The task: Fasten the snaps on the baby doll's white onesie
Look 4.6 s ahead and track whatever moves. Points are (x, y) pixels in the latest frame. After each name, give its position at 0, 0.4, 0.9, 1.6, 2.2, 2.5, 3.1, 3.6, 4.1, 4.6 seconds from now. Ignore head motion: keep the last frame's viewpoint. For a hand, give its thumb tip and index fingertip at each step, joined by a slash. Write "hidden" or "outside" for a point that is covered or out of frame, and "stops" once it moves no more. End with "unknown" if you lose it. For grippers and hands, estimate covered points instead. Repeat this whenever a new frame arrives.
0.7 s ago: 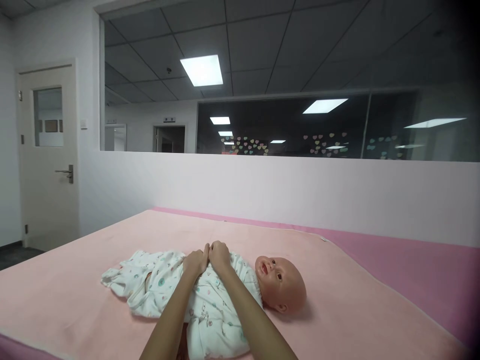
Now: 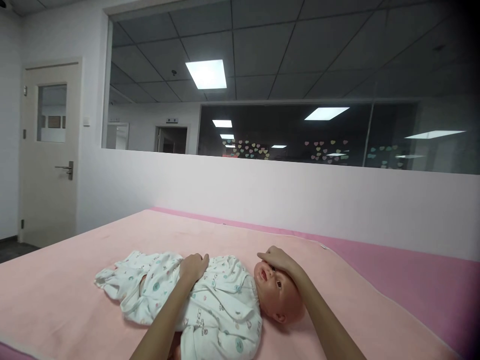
right hand: (260, 255)/(265, 265) (284, 262)/(271, 270) (283, 264)/(277, 265) (287, 269)/(272, 273) (288, 270)/(270, 273) (293, 272)/(273, 275) (299, 276)/(282, 273) (295, 275)/(282, 272) (293, 274)/(279, 273) (293, 270)/(270, 273)

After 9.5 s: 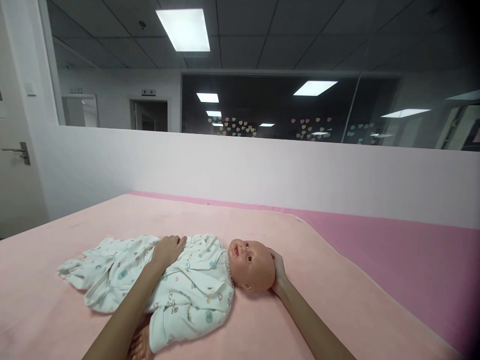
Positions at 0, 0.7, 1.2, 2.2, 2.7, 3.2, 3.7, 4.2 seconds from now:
left hand: (185, 237)/(179, 250) (185, 237)/(180, 251) (185, 237)/(181, 250) (217, 259)/(216, 260) (205, 237)/(205, 241) (204, 233)/(204, 237) (207, 238)/(207, 238) (207, 239)/(208, 239)
right hand: (261, 247)/(249, 247) (262, 245)/(254, 247) (260, 246)/(249, 247) (213, 290)/(201, 284) (215, 288)/(206, 288) (208, 281)/(202, 275) (197, 246)/(194, 244) (207, 252)/(203, 254)

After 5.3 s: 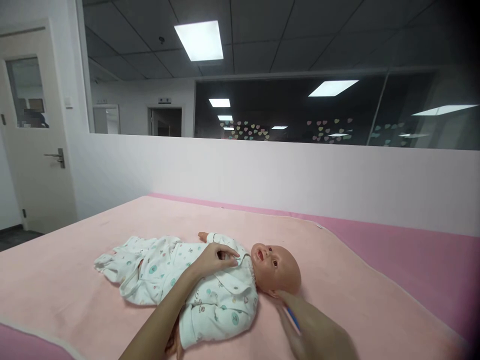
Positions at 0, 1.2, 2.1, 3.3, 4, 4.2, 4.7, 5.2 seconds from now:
pen with blue cap: (293, 320) (299, 327) stops
right hand: (266, 302)/(265, 297) (243, 271)/(239, 272) (242, 272)/(240, 273) (244, 275)/(235, 264) (245, 276)/(236, 265) (246, 277)/(236, 268) (249, 274)/(245, 275) (247, 273)/(240, 271)

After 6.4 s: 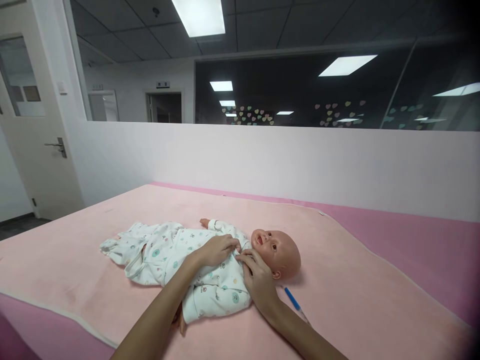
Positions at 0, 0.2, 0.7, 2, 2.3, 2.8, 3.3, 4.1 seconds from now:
left hand: (233, 245)/(240, 254) (233, 245)/(239, 250) (231, 250)/(233, 249) (216, 255)/(216, 249) (216, 255)/(220, 248) (216, 251)/(220, 249) (215, 249)/(219, 249) (213, 247)/(217, 246)
right hand: (247, 260)/(235, 259) (249, 259)/(238, 257) (250, 261)/(239, 253) (222, 250)/(217, 249) (223, 250)/(217, 250) (223, 248)/(216, 248) (224, 246)/(217, 246) (219, 251)/(215, 244)

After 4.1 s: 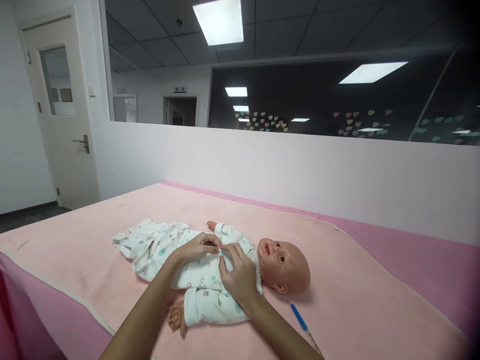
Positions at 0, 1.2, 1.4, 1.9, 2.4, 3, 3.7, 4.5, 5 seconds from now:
left hand: (219, 252)/(223, 251) (208, 242)/(208, 245) (208, 244)/(207, 249) (208, 252)/(207, 256) (203, 252)/(205, 253) (203, 248)/(205, 244) (201, 261)/(200, 251) (202, 262)/(205, 249) (201, 258)/(201, 248)
right hand: (224, 256)/(220, 249) (229, 254)/(220, 251) (225, 257)/(216, 251) (204, 258)/(203, 247) (206, 256)/(207, 259) (208, 254)/(207, 256) (211, 255)/(207, 256) (212, 255)/(204, 253) (212, 255)/(204, 252)

